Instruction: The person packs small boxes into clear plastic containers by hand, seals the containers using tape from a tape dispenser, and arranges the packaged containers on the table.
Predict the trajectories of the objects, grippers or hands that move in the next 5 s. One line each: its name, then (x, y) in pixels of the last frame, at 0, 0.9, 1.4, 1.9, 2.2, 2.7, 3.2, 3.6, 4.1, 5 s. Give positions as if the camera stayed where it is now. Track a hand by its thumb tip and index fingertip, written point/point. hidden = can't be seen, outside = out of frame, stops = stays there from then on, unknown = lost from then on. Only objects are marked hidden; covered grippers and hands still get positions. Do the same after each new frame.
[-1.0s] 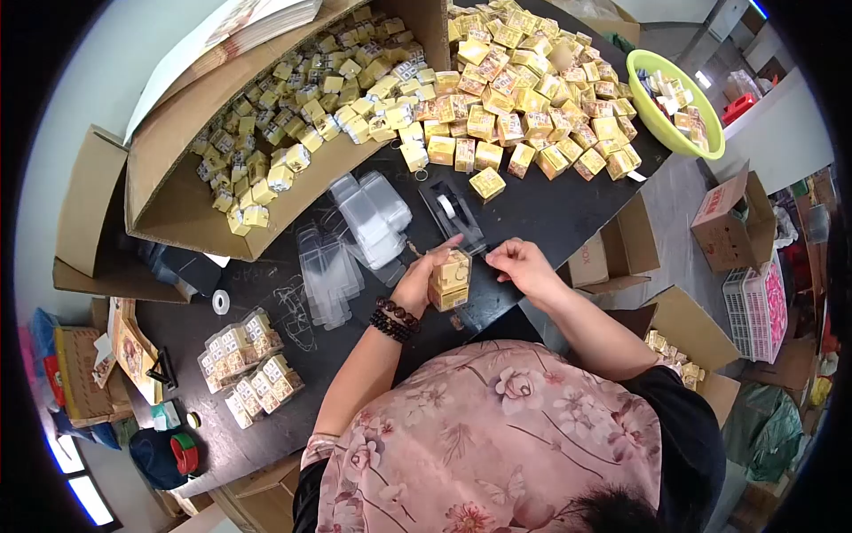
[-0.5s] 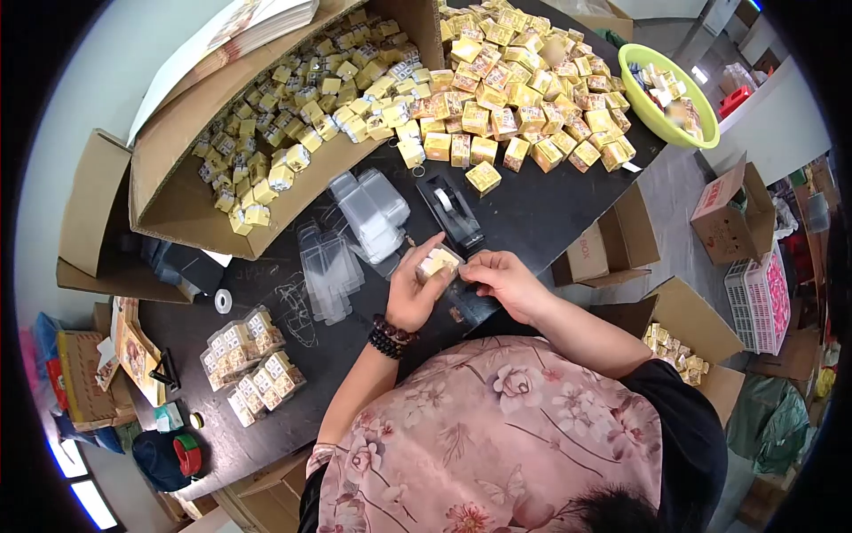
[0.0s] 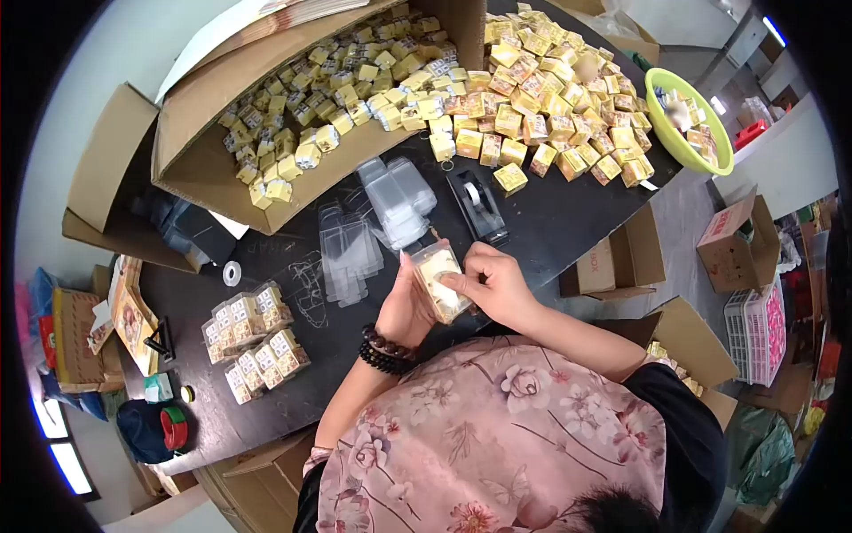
clear container packed with small boxes: (441, 280) (257, 301) (264, 305) stops
clear plastic folding container: hidden hidden (354, 259) (367, 300) (393, 322) (405, 324) (399, 280) (365, 267) (368, 284) (358, 297)
small yellow box: (510, 179) (510, 179) (510, 179) (510, 179) (510, 179) (510, 179) (507, 189) (403, 289) (410, 247) (385, 265)
left hand: (407, 253)/(449, 243) (260, 300)/(227, 297) (343, 254)/(311, 253) (366, 309)/(336, 288) (395, 340)/(387, 333) (410, 359)/(405, 353) (385, 326)/(376, 289) (396, 300)/(363, 254) (374, 307)/(359, 273) (380, 312)/(377, 292)
right hand: (450, 279)/(472, 283) (414, 311)/(407, 304) (434, 297)/(429, 290) (385, 292)/(387, 298) (412, 332)/(402, 333) (436, 262)/(429, 231) (510, 198)/(517, 178) (419, 309)/(393, 259) (414, 253)/(405, 220) (398, 280)/(384, 249)

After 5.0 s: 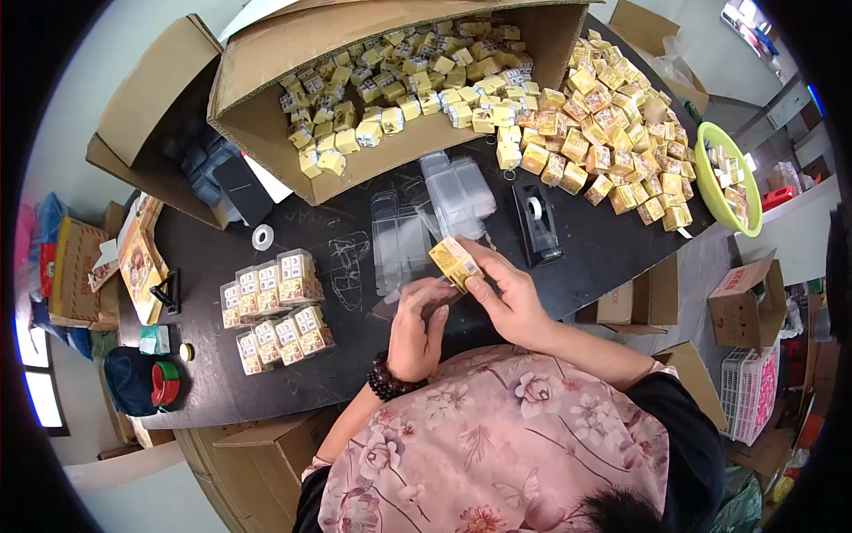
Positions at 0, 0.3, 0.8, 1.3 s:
clear plastic folding container: (423, 289) (449, 273) (448, 295) (454, 297)
small yellow box: (455, 263) (457, 260) (451, 301) (454, 294)
left hand: (440, 309)/(443, 288) (456, 322)/(464, 302) (454, 327)/(443, 286) (460, 313)/(435, 273)
right hand: (470, 280)/(462, 246) (479, 264)/(481, 237) (463, 297)/(459, 288) (463, 291)/(461, 281)

